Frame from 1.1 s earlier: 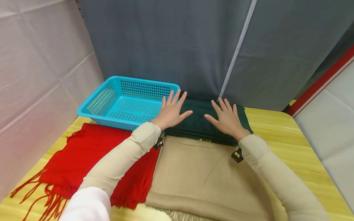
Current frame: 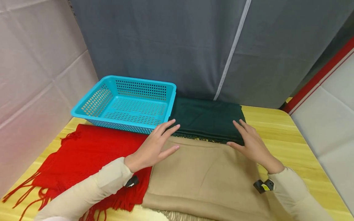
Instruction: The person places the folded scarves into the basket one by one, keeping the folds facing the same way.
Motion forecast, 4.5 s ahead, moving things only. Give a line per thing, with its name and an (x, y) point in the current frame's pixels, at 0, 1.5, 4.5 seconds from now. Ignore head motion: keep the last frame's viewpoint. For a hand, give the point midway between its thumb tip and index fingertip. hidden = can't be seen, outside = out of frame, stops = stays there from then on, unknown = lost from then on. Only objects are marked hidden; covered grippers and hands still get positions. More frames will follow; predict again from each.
left hand: (179, 137) (163, 159) (171, 158)
right hand: (231, 133) (254, 160) (247, 171)

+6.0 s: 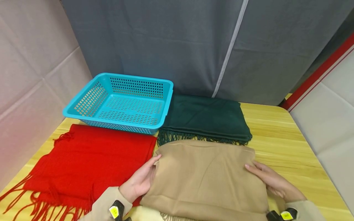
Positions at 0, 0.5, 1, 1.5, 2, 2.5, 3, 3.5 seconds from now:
folded beige scarf: (204, 176) (204, 176) (205, 176) (208, 175) (209, 176) (208, 175) (204, 172) (199, 167)
left hand: (164, 158) (166, 160) (165, 159) (163, 157) (162, 154) (158, 152) (150, 147) (143, 144)
right hand: (247, 166) (242, 167) (241, 165) (245, 161) (250, 159) (250, 164) (251, 161) (246, 154)

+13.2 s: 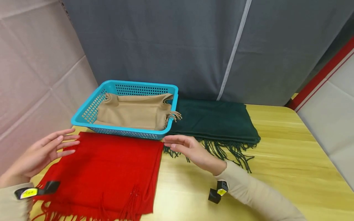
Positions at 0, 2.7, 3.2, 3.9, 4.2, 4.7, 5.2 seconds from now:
folded red scarf: (106, 169) (110, 174) (111, 176) (115, 176) (117, 177) (124, 180) (135, 182)
right hand: (167, 143) (151, 167) (148, 167) (147, 166) (150, 168) (159, 172) (170, 174)

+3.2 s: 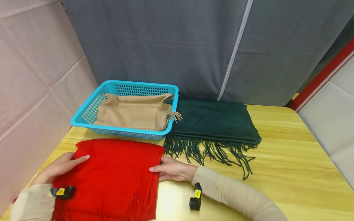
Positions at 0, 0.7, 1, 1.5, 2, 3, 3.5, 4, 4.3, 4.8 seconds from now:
folded red scarf: (111, 177) (115, 177) (117, 178) (124, 181) (135, 183) (153, 184) (159, 185) stops
left hand: (83, 157) (87, 155) (89, 155) (92, 158) (99, 162) (116, 168) (124, 169) stops
right hand: (148, 167) (148, 167) (150, 169) (159, 173) (171, 175) (191, 176) (198, 179) (197, 178) (196, 175) (194, 173)

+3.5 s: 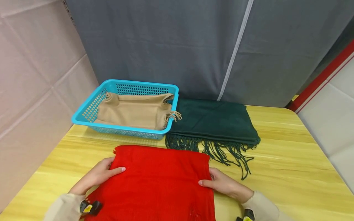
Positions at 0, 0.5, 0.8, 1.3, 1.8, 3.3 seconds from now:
folded red scarf: (158, 184) (158, 183) (158, 183) (159, 185) (158, 185) (143, 166)
left hand: (123, 167) (124, 167) (124, 167) (124, 167) (120, 162) (97, 139)
right hand: (196, 179) (195, 177) (195, 174) (193, 172) (193, 175) (191, 158)

